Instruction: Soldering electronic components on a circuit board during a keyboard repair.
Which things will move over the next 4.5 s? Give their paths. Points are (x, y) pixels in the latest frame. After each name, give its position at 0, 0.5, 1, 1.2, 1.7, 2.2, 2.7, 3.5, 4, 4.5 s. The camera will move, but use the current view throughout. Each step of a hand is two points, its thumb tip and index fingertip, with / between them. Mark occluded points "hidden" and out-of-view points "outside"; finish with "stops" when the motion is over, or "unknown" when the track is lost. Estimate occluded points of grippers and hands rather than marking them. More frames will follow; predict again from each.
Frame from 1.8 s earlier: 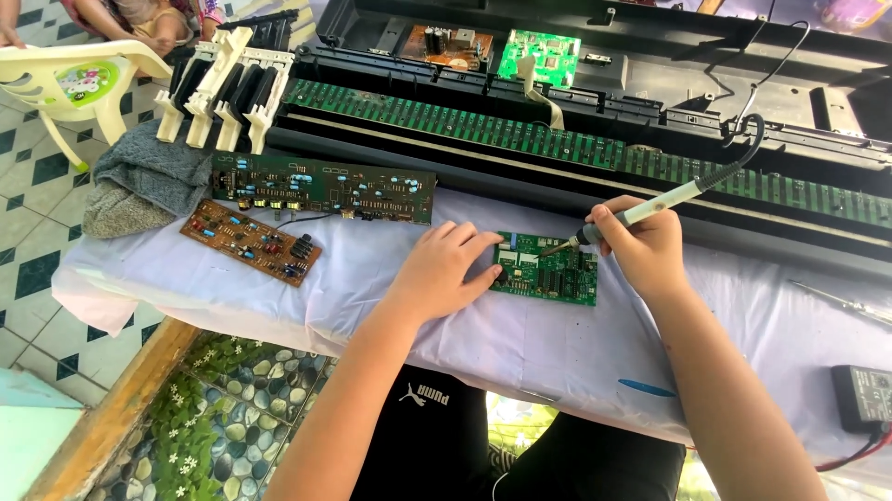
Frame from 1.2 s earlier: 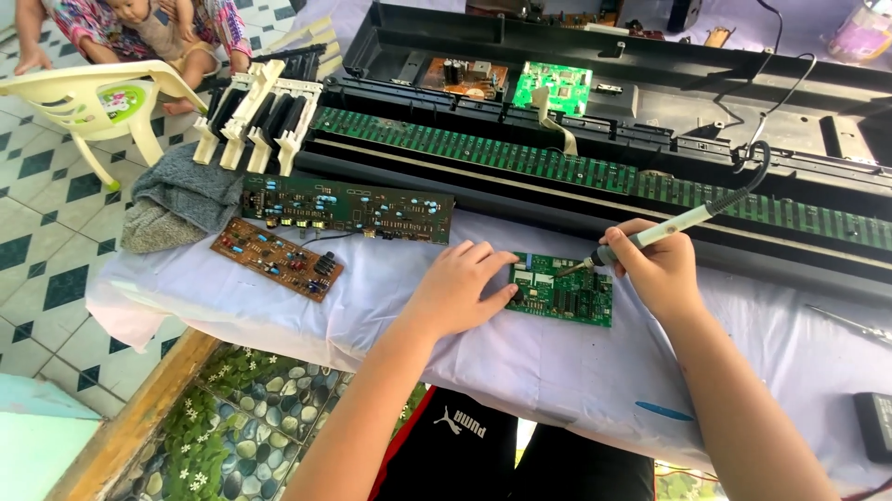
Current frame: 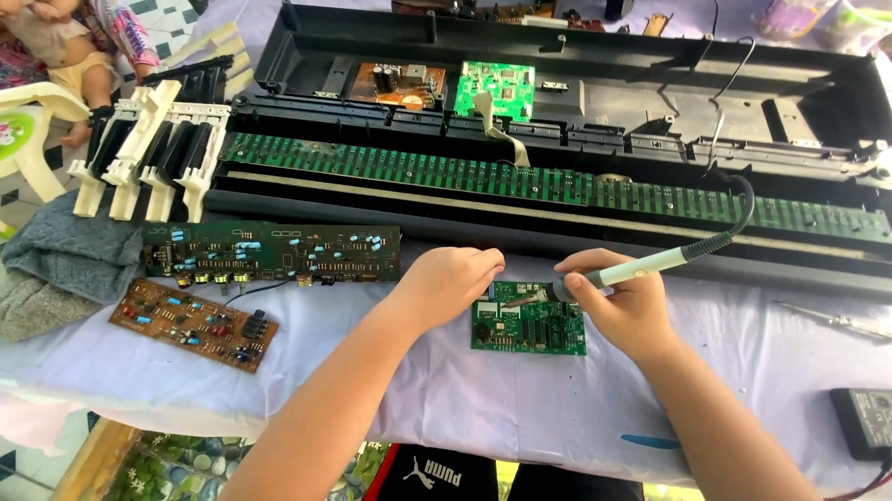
soldering iron with pale green handle: (613, 274) (598, 279) (597, 276) (595, 277) (590, 289) (589, 294) (607, 276) (631, 269) (642, 269) (642, 262)
left hand: (493, 268)/(499, 264) (493, 271)/(499, 265) (490, 271)/(496, 266) (491, 272)/(497, 266) (491, 272)/(495, 270) (496, 273)/(499, 273) (496, 272)/(497, 273) (509, 306)/(495, 287) (509, 298)/(476, 288) (504, 290)/(468, 286)
right hand: (569, 274)/(564, 270) (552, 276)/(551, 276) (553, 276)/(554, 276) (550, 274)/(551, 273) (538, 288)/(539, 285) (540, 293)/(536, 291) (569, 270)/(559, 280) (600, 254)/(586, 274) (603, 253)/(590, 273) (615, 243)/(603, 264)

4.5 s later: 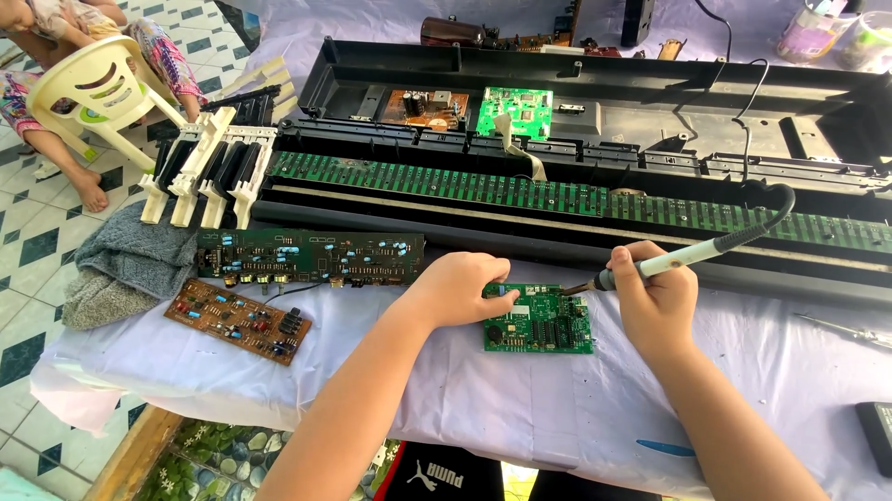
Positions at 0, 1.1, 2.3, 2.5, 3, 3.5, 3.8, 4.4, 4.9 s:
soldering iron with pale green handle: (647, 269) (649, 259) (669, 254) (655, 253) (629, 238) (616, 236) (617, 231) (636, 233) (639, 243)
left hand: (515, 294)/(480, 290) (516, 289)/(481, 288) (515, 290)/(482, 289) (515, 290)/(483, 289) (523, 282)/(488, 289) (522, 271)/(504, 276) (539, 277)/(518, 284) (534, 293)/(524, 288) (531, 296)/(526, 289)
right hand: (621, 250)/(610, 271) (617, 247)/(608, 273) (646, 231)/(632, 261) (628, 234)/(617, 265) (598, 235)/(600, 254) (589, 241)/(591, 264) (589, 238)/(594, 259) (607, 232)/(610, 254) (610, 235)/(612, 257)

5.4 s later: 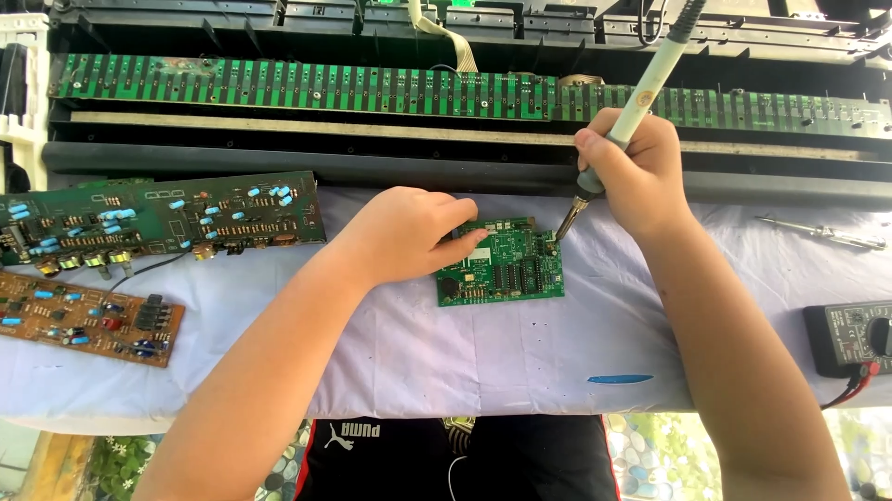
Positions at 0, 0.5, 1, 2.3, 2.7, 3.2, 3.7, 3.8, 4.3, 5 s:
soldering iron with pale green handle: (617, 139) (622, 137) (609, 147) (632, 146) (631, 146) (624, 149) (627, 149) (626, 150) (636, 145) (608, 176)
right hand: (577, 137)/(579, 168) (582, 135)/(582, 167) (573, 148)/(577, 181) (587, 136)/(589, 174) (584, 139)/(587, 174) (584, 141)/(585, 177) (582, 148)/(583, 181) (582, 149)/(584, 182) (593, 139)/(594, 174) (559, 195)/(565, 207)

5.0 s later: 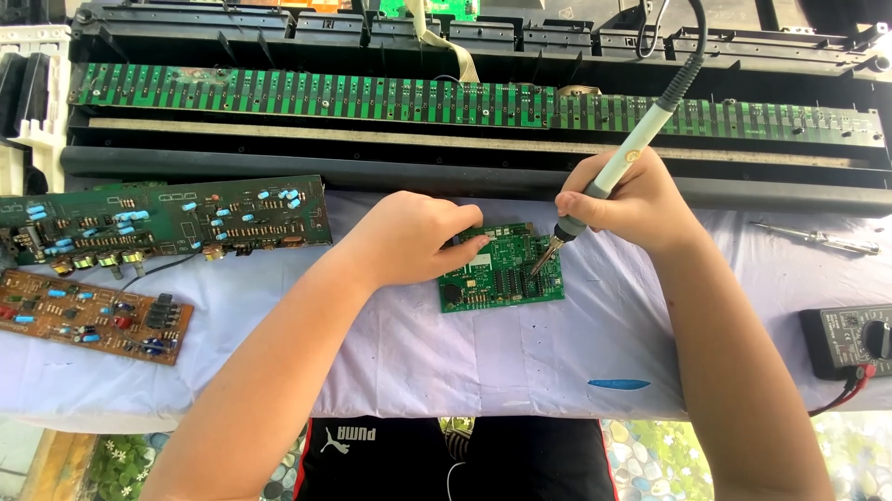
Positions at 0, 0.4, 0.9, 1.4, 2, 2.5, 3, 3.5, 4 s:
right hand: (560, 198)/(565, 210) (558, 191)/(565, 203) (560, 181)/(569, 198) (566, 175)/(574, 193) (561, 187)/(565, 199) (563, 193)/(565, 200) (562, 191)/(563, 200) (563, 189)/(560, 198) (563, 184)/(559, 193)

